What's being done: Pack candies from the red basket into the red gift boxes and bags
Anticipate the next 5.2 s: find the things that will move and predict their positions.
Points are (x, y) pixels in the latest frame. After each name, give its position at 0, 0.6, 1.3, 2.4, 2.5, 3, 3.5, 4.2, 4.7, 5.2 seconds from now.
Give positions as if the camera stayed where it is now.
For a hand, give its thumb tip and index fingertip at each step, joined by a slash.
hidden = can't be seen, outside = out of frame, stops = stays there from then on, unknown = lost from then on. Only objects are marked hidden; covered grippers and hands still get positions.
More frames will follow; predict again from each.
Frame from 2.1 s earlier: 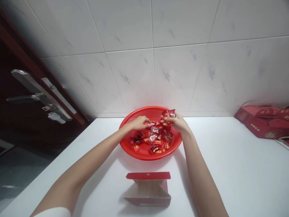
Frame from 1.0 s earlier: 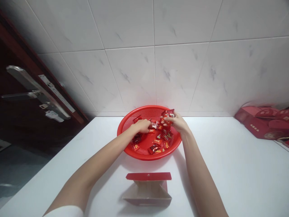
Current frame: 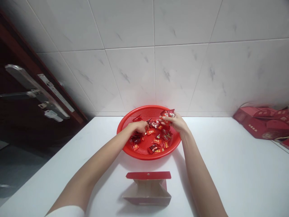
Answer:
red gift box with window: (148, 189) (148, 189) (148, 189) (152, 185) stops
bunch of red wrapped candies: (168, 115) (168, 115) (164, 113) (147, 168) (145, 168) (143, 175) (143, 175) (146, 174) (145, 174) (143, 183)
small red wrapped candy: (147, 128) (154, 118) (156, 123) hidden hidden hidden hidden hidden hidden hidden
left hand: (142, 136)/(149, 131) (155, 120)/(156, 119) (152, 125)/(158, 126) (142, 193)/(149, 175) (141, 192)/(149, 175) (139, 186)/(142, 176) (141, 191)/(144, 176) (141, 191)/(143, 175) (141, 191)/(144, 169) (143, 192)/(145, 175)
right hand: (161, 118)/(164, 114) (161, 118)/(164, 115) (156, 119)/(156, 113) (148, 170)/(139, 173) (146, 172)/(140, 176) (141, 183)/(139, 180) (142, 182)/(136, 179) (138, 171)/(146, 170) (140, 166)/(147, 167) (144, 182)/(142, 183)

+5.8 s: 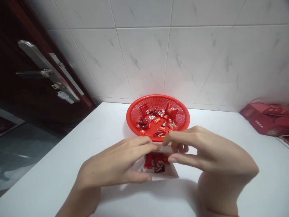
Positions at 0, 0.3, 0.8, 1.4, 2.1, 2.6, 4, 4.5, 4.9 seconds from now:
red gift box with window: (159, 164) (159, 156) (152, 156) (151, 145) (135, 146) (136, 148) (179, 167) (179, 169) (177, 167)
bunch of red wrapped candies: (156, 162) (154, 165) (151, 169) (152, 159) (137, 158) (138, 160) hidden hidden hidden
left hand: (155, 175)/(161, 157) (154, 150)/(158, 138) (150, 136)/(154, 136) (140, 121)/(149, 119) (127, 119)/(120, 103) (129, 121)/(124, 106) (167, 147)/(168, 138) (165, 147)/(169, 147) (166, 144)/(168, 138)
right hand: (168, 157)/(171, 157) (171, 137)/(176, 136) (160, 131)/(163, 132) (159, 114)/(163, 119) (152, 110)/(151, 117) (155, 114)/(154, 119) (189, 148)/(182, 141) (190, 152)/(184, 143) (189, 151)/(185, 142)

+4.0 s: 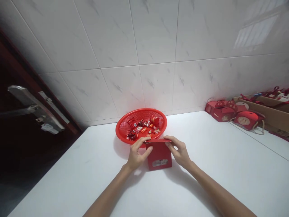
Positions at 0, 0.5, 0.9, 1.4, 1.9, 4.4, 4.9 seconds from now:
red gift box with window: (159, 154) (159, 154) (159, 155) (158, 154) (161, 153) (226, 126) (226, 126)
left hand: (151, 146)/(151, 139) (150, 146)/(152, 145) (150, 144)/(151, 139) (150, 145)/(151, 141) (149, 147)/(153, 142) unknown
right hand: (166, 142)/(162, 138) (167, 144)/(162, 139) (167, 144)/(164, 139) (167, 144)/(164, 144) (169, 141)/(168, 144) (160, 172)/(156, 176) (158, 172)/(156, 177)

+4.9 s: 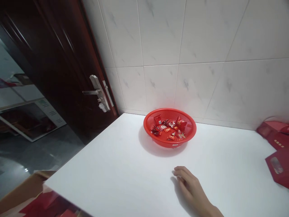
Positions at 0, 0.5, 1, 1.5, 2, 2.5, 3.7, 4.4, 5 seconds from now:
red gift box with window: hidden (96, 154) (161, 160) (164, 172) stops
red candy packet with colorful print: hidden hidden (181, 122) (181, 122) (181, 122) (181, 122) (181, 111) (183, 109) (186, 112)
right hand: (177, 176)/(173, 180) (178, 175)/(174, 175) (184, 173)/(186, 155) (177, 183)/(177, 162) (197, 155)/(193, 149) (190, 128)/(190, 129) (198, 125)/(197, 125) (179, 112)/(181, 111) (182, 113)/(186, 113)

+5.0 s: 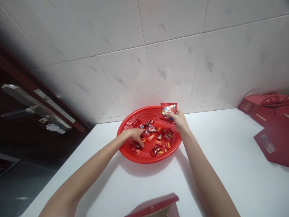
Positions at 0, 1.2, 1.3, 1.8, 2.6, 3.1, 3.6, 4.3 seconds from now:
red candy packet with colorful print: (169, 112) (169, 110) (169, 110) (170, 110) (168, 110) (167, 110) (165, 112) (163, 114)
small red and orange candy: hidden hidden hidden hidden hidden (151, 116) (153, 112) (148, 139)
left hand: (144, 149)/(147, 133) (145, 158)/(140, 150) (153, 146)/(147, 144) (167, 138)/(170, 135) (152, 138)/(158, 132) (155, 119)/(155, 118) (153, 112)/(153, 111) (148, 136)/(151, 137)
right hand: (165, 113)/(169, 111) (166, 112)/(170, 110) (166, 112)/(170, 110) (167, 111)/(171, 109) (163, 113)/(166, 110) (164, 112)/(166, 111) (162, 114)/(164, 111) (160, 118)/(162, 113)

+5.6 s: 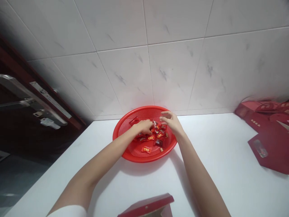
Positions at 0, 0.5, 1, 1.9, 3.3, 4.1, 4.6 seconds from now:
small red and orange candy: hidden (156, 117) (162, 117) (161, 118) (161, 117) (162, 116) (163, 115)
small red and silver candy: hidden hidden (153, 125) (152, 117) (163, 126) hidden hidden
left hand: (151, 134)/(152, 133) (157, 120)/(154, 118) (151, 127)/(155, 124) (156, 119)/(151, 119) (158, 142)/(162, 138) (154, 129)/(155, 132) (158, 132)/(162, 132)

